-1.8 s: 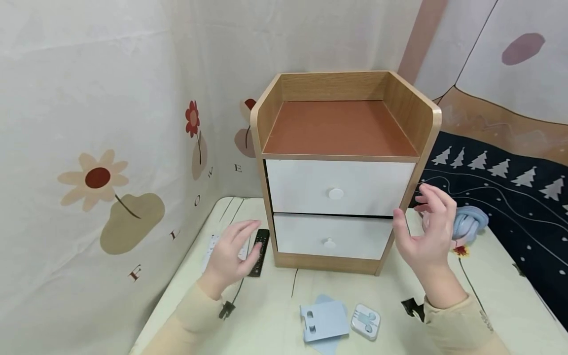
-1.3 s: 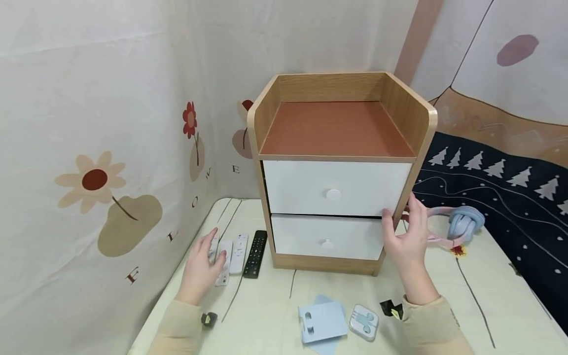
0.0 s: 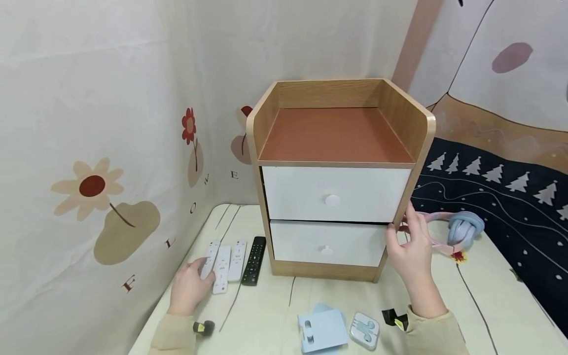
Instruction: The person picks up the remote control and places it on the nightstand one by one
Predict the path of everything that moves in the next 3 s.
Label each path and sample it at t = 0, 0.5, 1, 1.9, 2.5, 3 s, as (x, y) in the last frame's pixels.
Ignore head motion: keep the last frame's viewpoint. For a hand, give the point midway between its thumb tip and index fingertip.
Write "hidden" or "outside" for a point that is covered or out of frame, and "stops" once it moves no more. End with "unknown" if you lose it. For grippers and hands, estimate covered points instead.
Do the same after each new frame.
white remote control: (209, 259) (209, 259) (213, 236) (274, 161) (320, 143) (331, 140)
left hand: (199, 267) (199, 265) (204, 244) (255, 181) (308, 154) (322, 147)

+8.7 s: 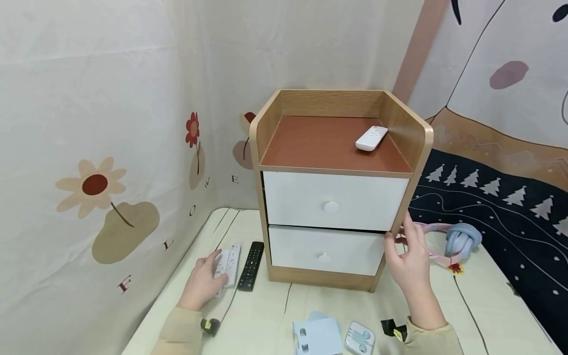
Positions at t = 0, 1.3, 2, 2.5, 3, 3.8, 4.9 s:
white remote control: (221, 264) (219, 255) (231, 206) (286, 180) (329, 147) (335, 142) (353, 137)
left hand: (213, 264) (209, 257) (220, 210) (274, 187) (313, 155) (320, 150) (340, 144)

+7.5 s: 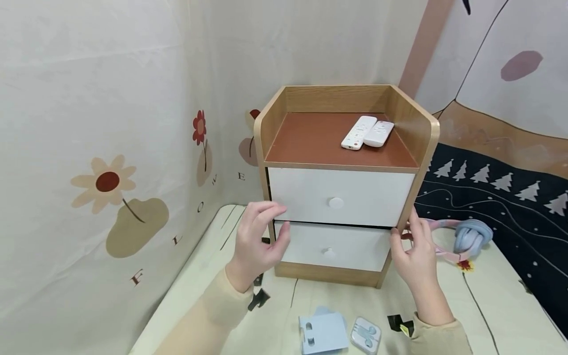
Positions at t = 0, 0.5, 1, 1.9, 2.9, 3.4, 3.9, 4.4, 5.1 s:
white remote control: hidden (243, 253) (243, 253) (243, 257) (244, 258) (239, 249) (235, 211) (248, 170) (318, 136)
left hand: (276, 215) (248, 238) (240, 247) (238, 256) (234, 268) (231, 255) (229, 225) (242, 196) (302, 161)

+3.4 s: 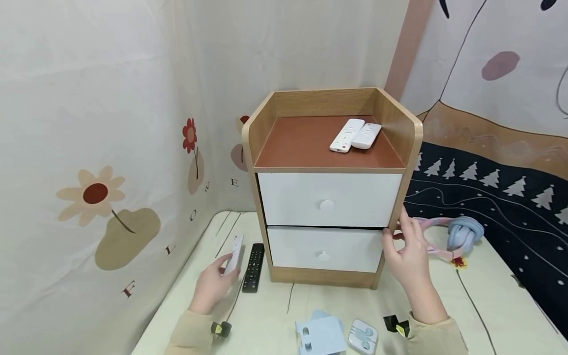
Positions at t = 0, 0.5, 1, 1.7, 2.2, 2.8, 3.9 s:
white remote control: (233, 255) (227, 217) (235, 176) (303, 139) (312, 136) (316, 136) (328, 132)
left hand: (225, 262) (222, 232) (232, 202) (290, 165) (302, 153) (307, 145) (320, 136)

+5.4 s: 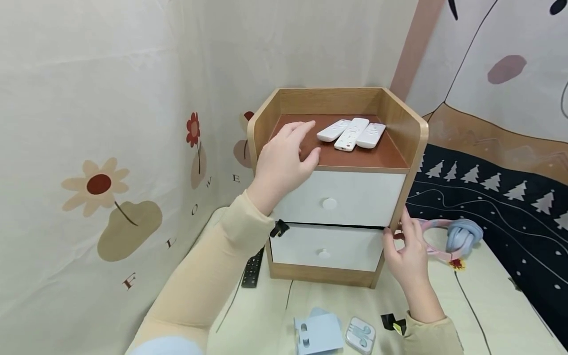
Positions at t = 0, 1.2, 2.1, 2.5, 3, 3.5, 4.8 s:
black remote control: (253, 268) (253, 268) (254, 262) (254, 262) (254, 261) (253, 259) (235, 188)
left hand: (309, 136) (244, 231) (247, 256) (247, 262) (247, 270) (241, 270) (229, 207)

